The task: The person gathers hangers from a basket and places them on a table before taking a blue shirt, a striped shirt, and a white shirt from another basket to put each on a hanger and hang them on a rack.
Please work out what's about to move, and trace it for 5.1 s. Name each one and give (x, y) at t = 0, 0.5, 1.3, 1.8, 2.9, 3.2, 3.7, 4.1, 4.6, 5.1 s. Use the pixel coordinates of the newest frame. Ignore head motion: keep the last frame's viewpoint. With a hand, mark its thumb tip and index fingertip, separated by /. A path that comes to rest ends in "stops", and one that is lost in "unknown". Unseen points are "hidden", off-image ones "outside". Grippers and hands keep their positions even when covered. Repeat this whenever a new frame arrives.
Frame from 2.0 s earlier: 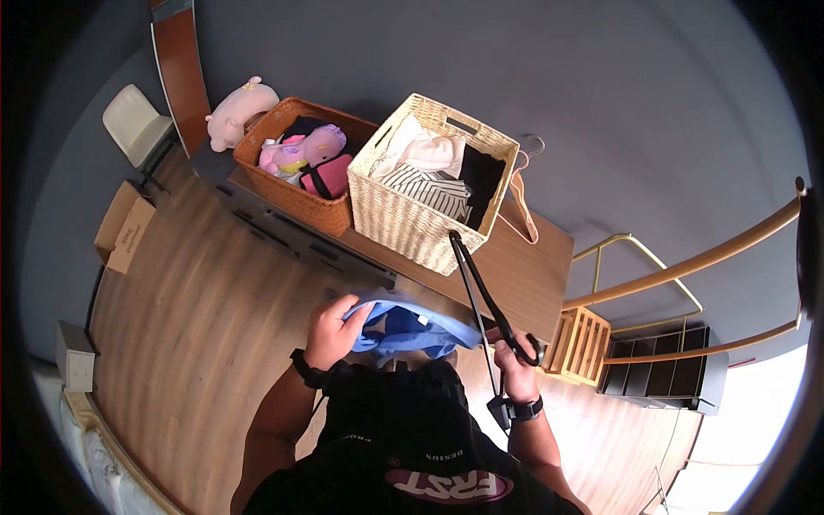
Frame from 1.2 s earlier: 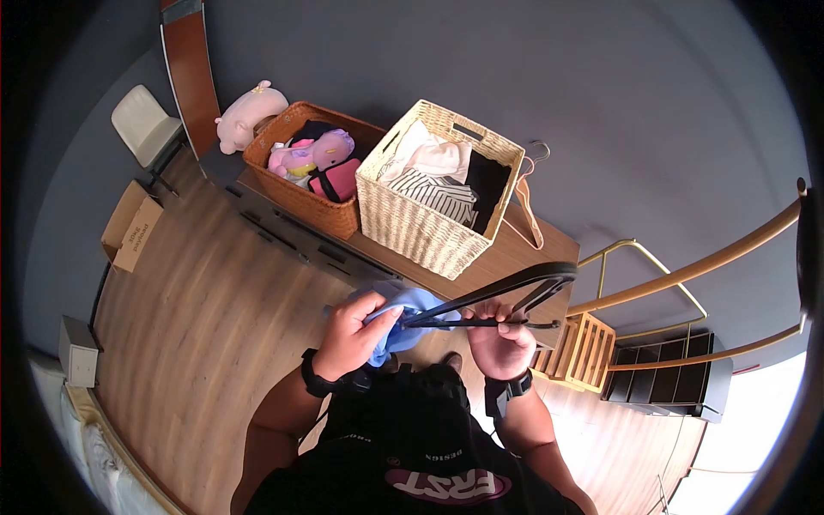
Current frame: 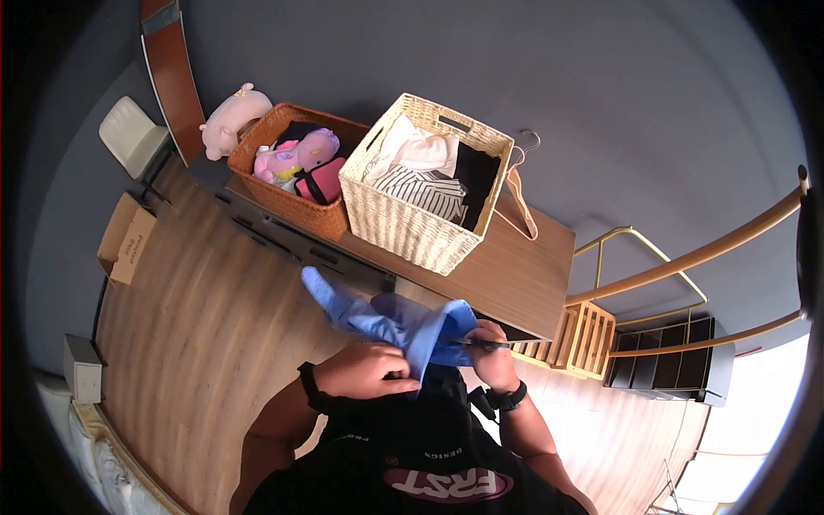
blue collared shirt: (406, 328) (414, 346) (447, 359) (489, 348) (532, 344) (540, 344) (545, 346) (555, 333) (565, 324) (571, 336)
black plastic hanger: (466, 342) (452, 354) (487, 368) (521, 339) (547, 329) (547, 325) (554, 330) (582, 296) (605, 289) (591, 311)
left hand: (412, 375)/(395, 369) (392, 351)/(394, 343) (429, 363)/(426, 351) (455, 349)/(453, 342) (512, 351)/(513, 337) (505, 345)/(504, 333) (514, 349)/(516, 334) (505, 326)/(484, 291) (493, 318)/(482, 297) (528, 323)/(529, 298)
right hand: (466, 347)/(467, 340) (477, 358)/(473, 351) (496, 374)/(491, 370) (564, 351)/(562, 335) (579, 331)/(582, 320) (592, 331)/(596, 322) (594, 339)/(596, 327) (618, 331)/(622, 324) (631, 328)/(631, 325) (635, 335)/(636, 330)

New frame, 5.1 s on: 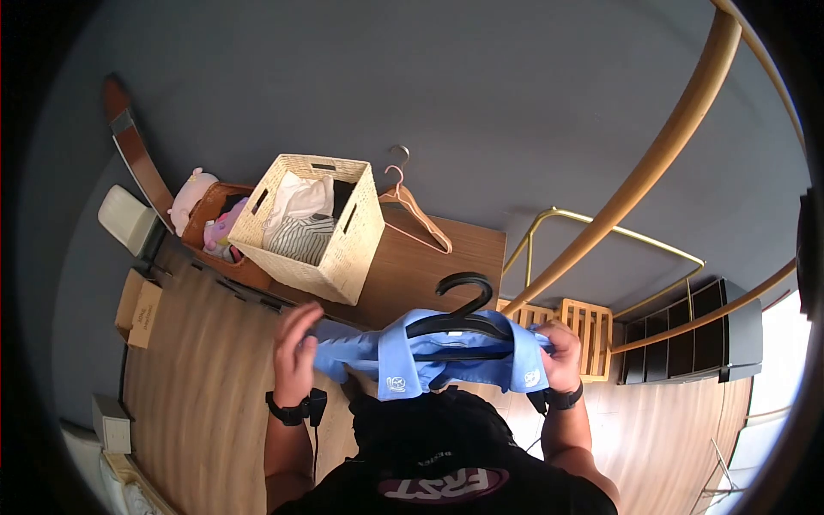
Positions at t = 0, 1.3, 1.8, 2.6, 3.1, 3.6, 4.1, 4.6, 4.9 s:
blue collared shirt: (431, 354) (626, 342) (720, 334) (733, 288) (700, 271) stops
black plastic hanger: (458, 322) (730, 332) (802, 267) hidden (793, 211) stops
left hand: (318, 341)/(320, 317) (368, 400)/(366, 398) (353, 395)/(352, 394) (351, 409)/(352, 406) (356, 404)/(353, 406) (346, 432)/(346, 435) (293, 364)/(298, 369) (263, 220)/(264, 218) (297, 216)/(300, 213)
right hand: (526, 346)/(531, 337) (718, 405)/(724, 397) unknown

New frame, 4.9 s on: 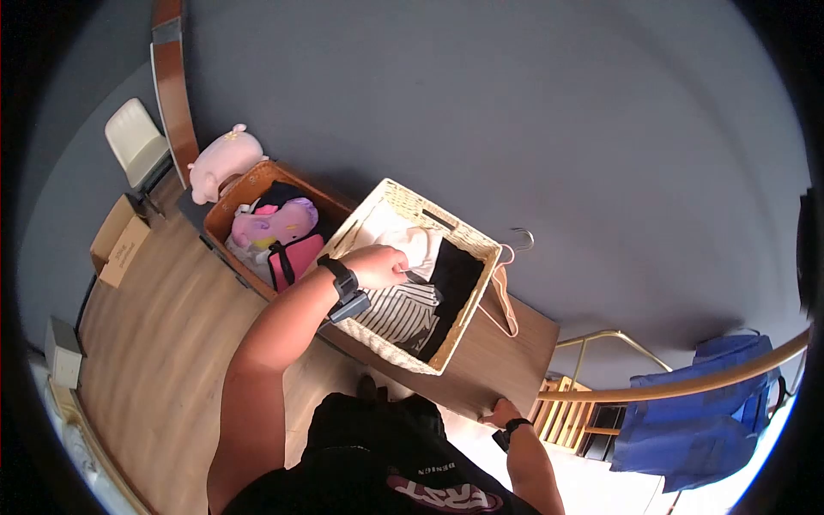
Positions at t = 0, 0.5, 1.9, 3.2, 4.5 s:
black and white striped shirt: (399, 312) (392, 307) (650, 322) (492, 377) (478, 393)
left hand: (403, 281)/(401, 273) (381, 284)/(386, 267) (648, 332)/(661, 314) (462, 385)/(467, 380) (478, 406)/(485, 407)
right hand: (478, 423)/(494, 410) (477, 422)/(493, 412) (498, 401)/(505, 395) (505, 399)/(506, 388) (481, 388)/(481, 378)

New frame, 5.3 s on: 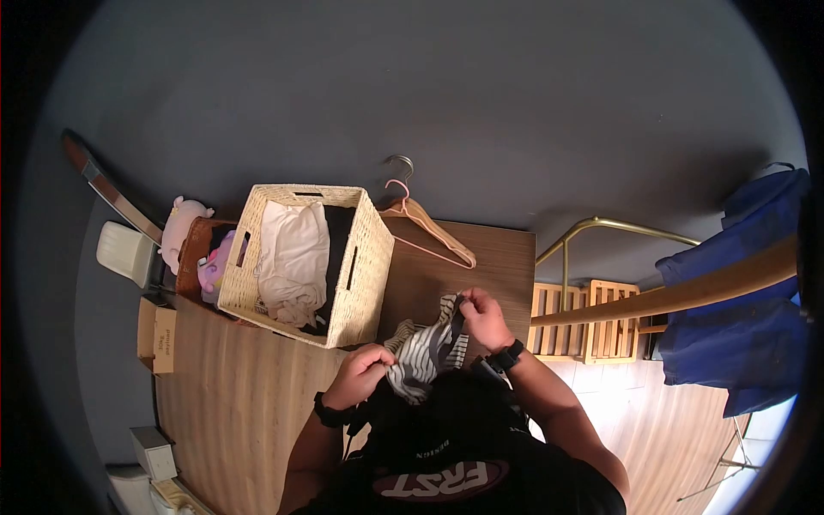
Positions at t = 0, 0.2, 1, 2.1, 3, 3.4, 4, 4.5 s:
black and white striped shirt: (425, 353) (432, 334) (422, 342) (387, 327) (381, 330) (373, 331) (372, 339) (376, 339)
thin pink hanger: (415, 227) (415, 227) (415, 227) (410, 230) (404, 229) (415, 233) (458, 257) (457, 250)
left hand: (383, 366)/(386, 367) (378, 351)/(381, 352) (411, 339)/(410, 322) (354, 325)/(351, 314) (351, 328)/(349, 314) (350, 326)/(347, 314) (354, 320)/(344, 312) (361, 309)/(352, 304)
right hand: (460, 304)/(457, 300) (472, 293)/(471, 291) (432, 346)/(423, 326) (448, 274)/(450, 259) (436, 250)/(439, 246) (460, 267)/(465, 268) (498, 278)/(495, 277) (554, 273)/(525, 292)

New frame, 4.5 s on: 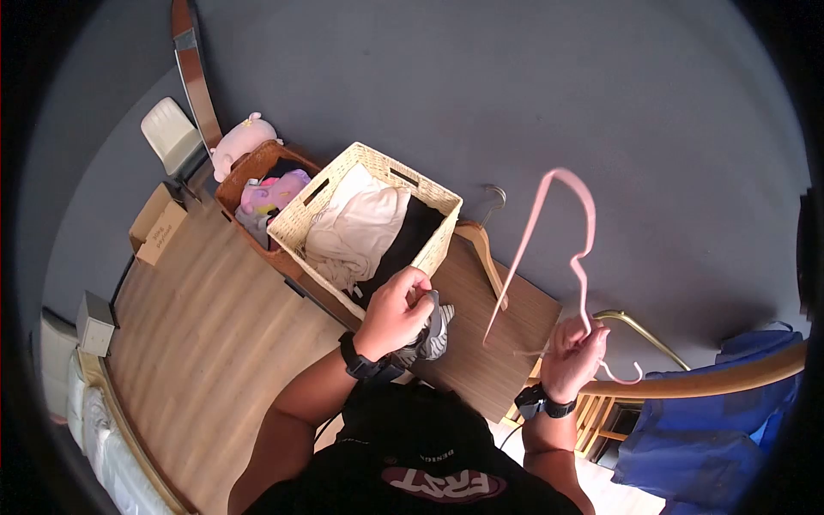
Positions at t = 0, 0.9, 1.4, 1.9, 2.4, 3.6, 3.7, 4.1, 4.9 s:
black and white striped shirt: (430, 330) (442, 323) (452, 333) (433, 333) (424, 332) (438, 331) (439, 331) (458, 335) (474, 343)
thin pink hanger: (551, 283) (493, 287) (527, 289) (480, 301) (485, 301) (469, 307) (464, 314) (479, 312) (519, 296)
left hand: (429, 299)/(424, 290) (440, 287)/(433, 279) (457, 296)/(455, 289) (434, 282)/(439, 277) (426, 276)/(431, 273) (428, 287)/(431, 277) (428, 287)/(431, 278) (429, 290)/(433, 282) (444, 298)/(448, 293)
right hand: (606, 330)/(576, 338) (539, 343)/(529, 343) (560, 374)/(539, 366) (519, 331)/(488, 323) (511, 330)/(467, 317) (509, 331)/(490, 326) (514, 332)/(502, 328) (537, 331)/(528, 328) (579, 324)/(542, 333)

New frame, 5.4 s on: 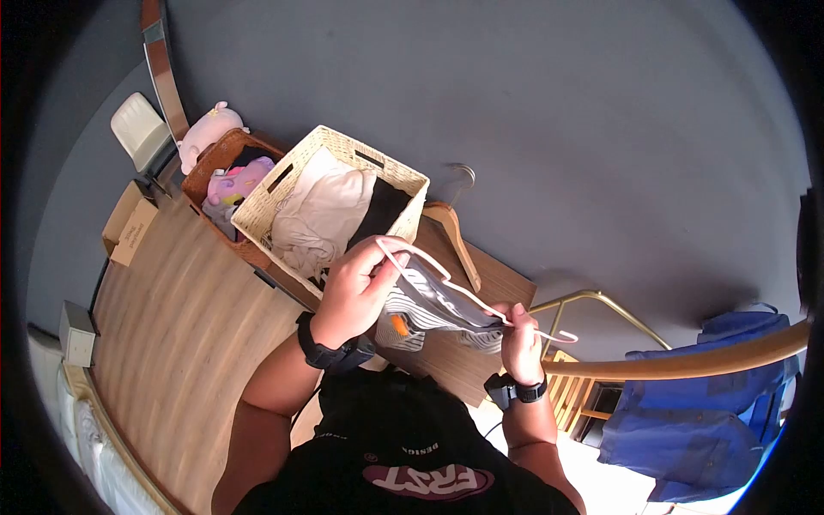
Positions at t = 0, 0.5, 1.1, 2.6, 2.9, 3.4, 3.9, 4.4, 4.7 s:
black and white striped shirt: (431, 309) (426, 310) (440, 315) (406, 303) (409, 309) (417, 314) (429, 322) (438, 329) (450, 345)
thin pink hanger: (445, 286) (445, 291) (460, 286) (440, 285) (435, 288) (455, 292) (466, 317) (470, 325) (465, 331)
left hand: (400, 260)/(405, 249) (393, 252)/(396, 247) (413, 272)/(416, 270) (393, 256)/(402, 252) (377, 250)/(387, 250) (382, 257)/(387, 256) (398, 276)/(403, 276) (417, 334)/(422, 298) (427, 334)/(438, 325)
right hand: (521, 306)/(487, 310) (508, 318)/(491, 306) (542, 291)/(513, 312) (504, 298)/(499, 331) (504, 305)/(502, 336) (524, 300)/(519, 331) (521, 316)/(519, 341) (497, 320)/(499, 331) (481, 337)/(482, 335)

